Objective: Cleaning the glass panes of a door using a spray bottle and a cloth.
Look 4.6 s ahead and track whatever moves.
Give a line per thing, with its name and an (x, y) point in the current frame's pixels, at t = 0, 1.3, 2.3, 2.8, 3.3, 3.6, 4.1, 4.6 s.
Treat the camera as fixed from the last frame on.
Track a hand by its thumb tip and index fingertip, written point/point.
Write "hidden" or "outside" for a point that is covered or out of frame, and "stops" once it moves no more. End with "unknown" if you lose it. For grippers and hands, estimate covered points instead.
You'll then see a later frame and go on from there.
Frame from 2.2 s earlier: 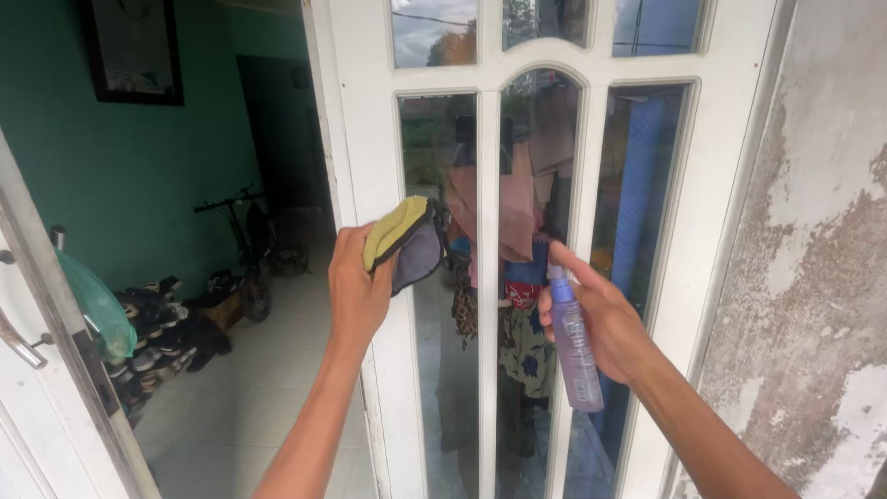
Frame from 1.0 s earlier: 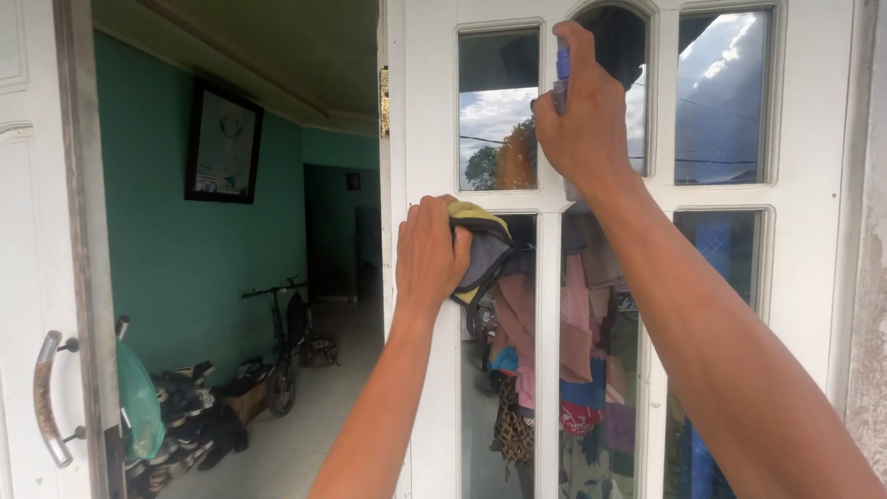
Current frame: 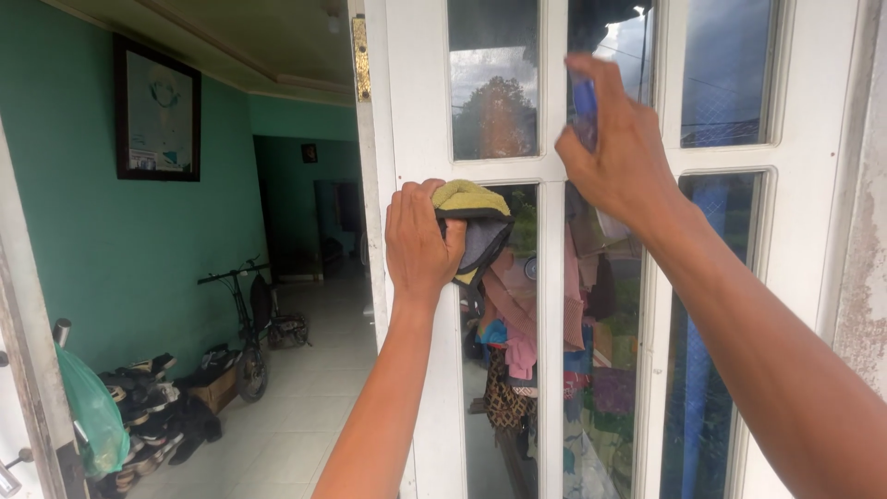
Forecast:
yellow and grey cloth: (474, 225) (513, 68) (494, 146) (495, 79) (488, 49) (513, 159) (538, 161) (541, 36)
purple spray bottle: (592, 146) (613, 116) (543, 156) (523, 104) (528, 79) (559, 165) (636, 182) (616, 159)
left hand: (456, 213)/(442, 181) (471, 61)/(482, 22) (489, 153)/(484, 165) (494, 95)/(481, 59) (477, 50)/(476, 40) (498, 146)/(493, 141) (517, 168)/(513, 135) (521, 35)/outside
right hand: (572, 130)/(572, 58) (584, 98)/(609, 2) (529, 148)/(521, 88) (517, 106)/(511, 65) (511, 78)/(484, 21) (548, 167)/(511, 116) (604, 166)/(580, 95) (600, 126)/(620, 43)

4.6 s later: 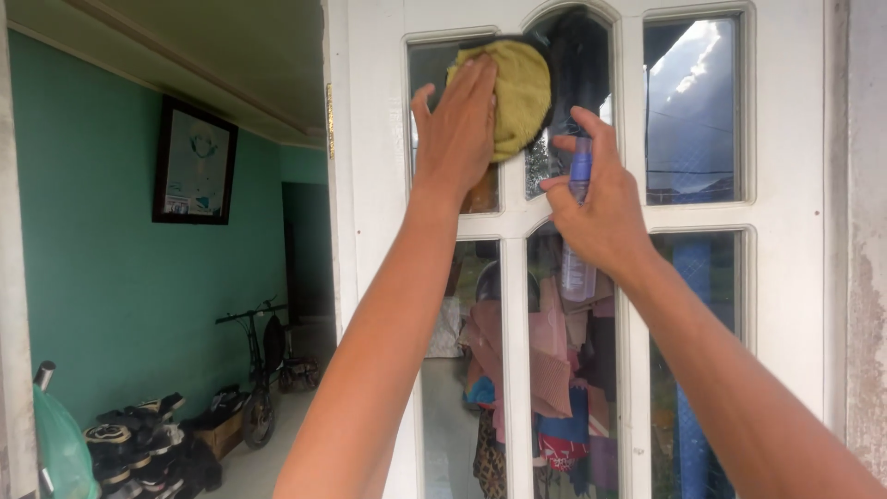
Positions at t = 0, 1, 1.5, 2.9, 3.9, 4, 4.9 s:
yellow and grey cloth: (509, 100) (468, 227) (465, 225) (438, 173) (463, 300) stops
purple spray bottle: (579, 222) (601, 235) (594, 240) (506, 156) (618, 340) (601, 350) (562, 398)
left hand: (489, 99)/(492, 62) (445, 205)/(445, 206) (438, 211)/(441, 202) (424, 196)/(407, 141) (489, 174)/(456, 229) (478, 176)/(469, 227) (441, 228)/(448, 255)
right hand: (563, 189)/(576, 111) (581, 206)/(591, 120) (570, 216)/(570, 133) (473, 164)/(474, 126) (473, 286)/(492, 248) (485, 284)/(493, 283) (492, 301)/(471, 287)

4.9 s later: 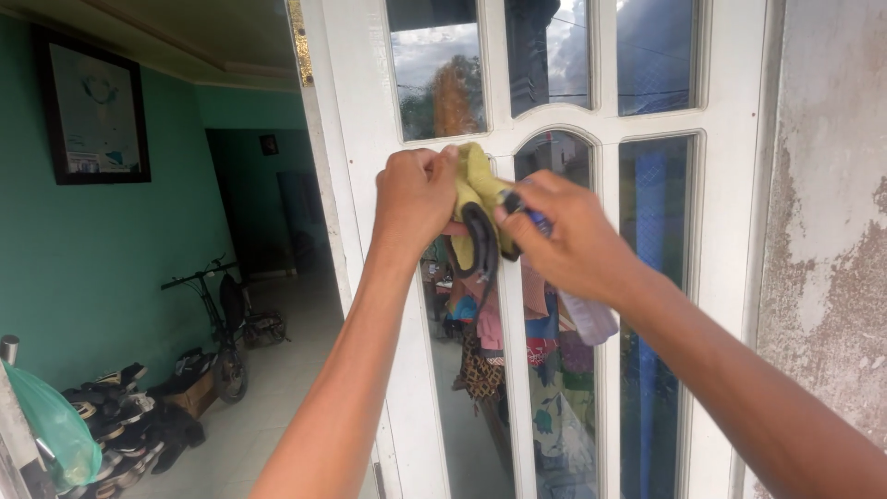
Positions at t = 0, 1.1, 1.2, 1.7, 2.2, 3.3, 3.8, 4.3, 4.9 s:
yellow and grey cloth: (480, 211) (447, 88) (446, 89) (438, 65) (446, 6) (482, 141) (455, 95) outside (465, 131)
purple spray bottle: (568, 277) (514, 74) (507, 74) hidden hidden (582, 190) (541, 178) (503, 85) (575, 174)
left hand: (458, 153)/(462, 179) (424, 79)/(405, 36) (424, 80)/(403, 32) (442, 92)/(419, 45) outside (461, 146)/(455, 135) (434, 100)/(441, 75) outside (452, 132)/(447, 109)
right hand: (508, 211)/(488, 202) (476, 82)/(481, 47) (476, 82)/(469, 47) (451, 87)/(463, 46) (461, 2)/outside (505, 148)/(505, 138) (489, 92)/(485, 76) (473, 7)/outside (499, 124)/(490, 107)

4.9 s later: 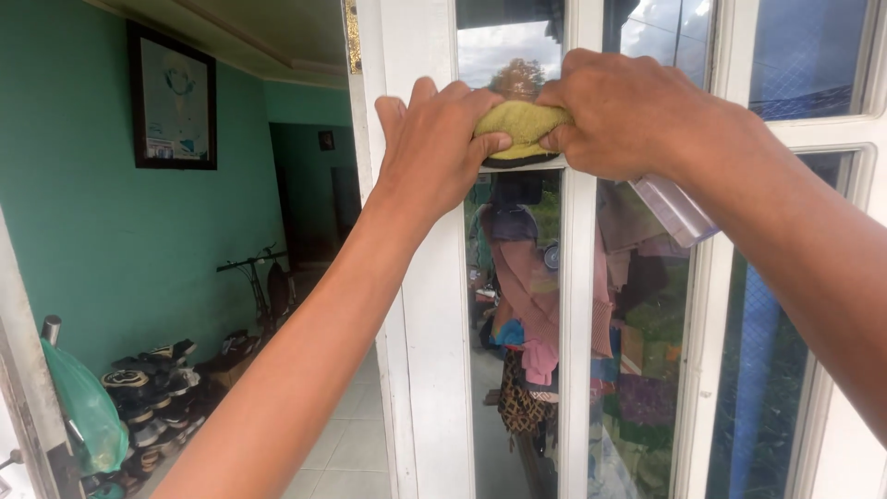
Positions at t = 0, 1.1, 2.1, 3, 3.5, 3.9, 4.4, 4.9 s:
yellow and grey cloth: (520, 133) outside outside (474, 125) (544, 98) outside outside (515, 109)
purple spray bottle: (654, 191) (603, 88) (706, 180) (707, 182) (722, 172) (702, 179) (718, 177) (713, 179)
left hand: (504, 133)/(501, 105) outside outside (428, 123)/(430, 117) (511, 104)/(520, 86) outside outside (498, 123)/(488, 89)
right hand: (562, 126)/(553, 106) outside (645, 84)/(664, 12) (666, 88)/(668, 25) (674, 82)/(682, 12) (661, 89)/(662, 36) (678, 93)/(674, 49) (673, 95)/(666, 53)

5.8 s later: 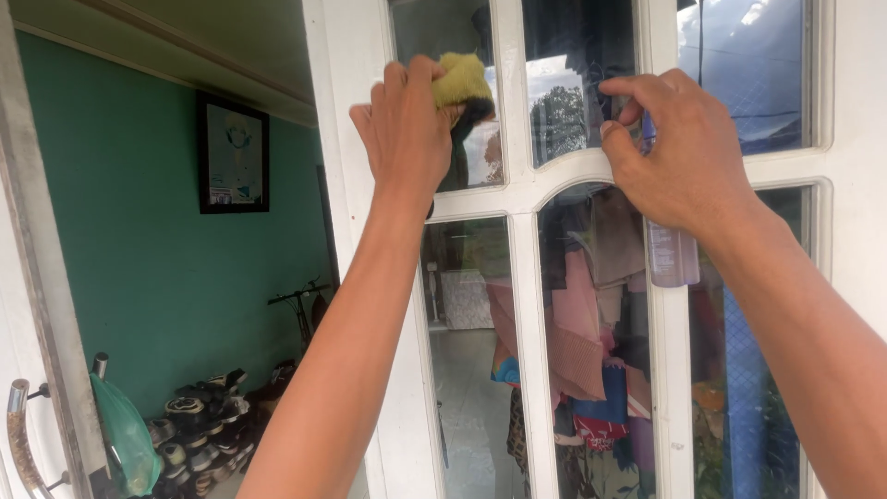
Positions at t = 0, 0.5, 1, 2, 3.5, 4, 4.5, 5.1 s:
yellow and grey cloth: (460, 89) (454, 98) (458, 99) (465, 102) (565, 297) (488, 203) (500, 94) (436, 78)
purple spray bottle: (665, 208) (595, 204) (574, 199) (579, 194) (539, 187) (425, 128) (389, 107) (376, 50)
left hand: (452, 114)/(440, 82) (446, 130)/(433, 93) (452, 132)/(435, 96) (459, 130)/(439, 95) (577, 315)/(563, 283) (502, 209)/(496, 190) (412, 146)/(362, 79) (398, 96)/(360, 36)
right hand: (617, 131)/(609, 94) (512, 153)/(553, 135) (502, 167)/(549, 112) (502, 160)/(556, 108) (526, 107)/(532, 76) (481, 208)/(484, 188) (519, 117)/(523, 72) (438, 91)/(424, 82)

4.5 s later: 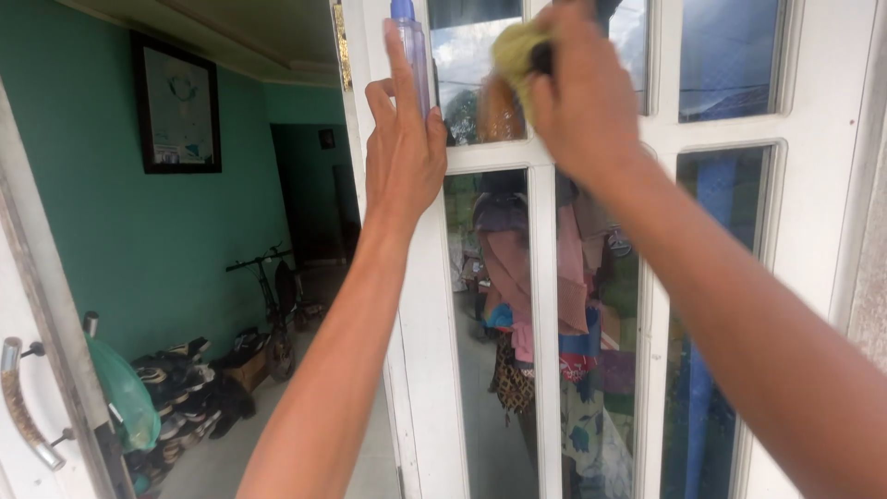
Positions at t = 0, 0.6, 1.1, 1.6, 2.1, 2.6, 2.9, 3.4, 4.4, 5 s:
yellow and grey cloth: (524, 58) (454, 38) (485, 57) (515, 75) outside (486, 112) (469, 86) (490, 97) (528, 119) outside
purple spray bottle: (410, 67) (392, 4) (400, 12) (411, 13) (404, 12) (392, 19) (391, 13) (391, 15) outside outside
left hand: (427, 107)/(390, 36) (410, 54)/outside (411, 53)/outside (418, 56)/outside (415, 55)/outside (410, 47)/outside (407, 44)/outside (413, 38)/outside (409, 39)/outside (400, 39)/outside
right hand: (539, 82)/(548, 37) (455, 51)/(442, 41) unknown

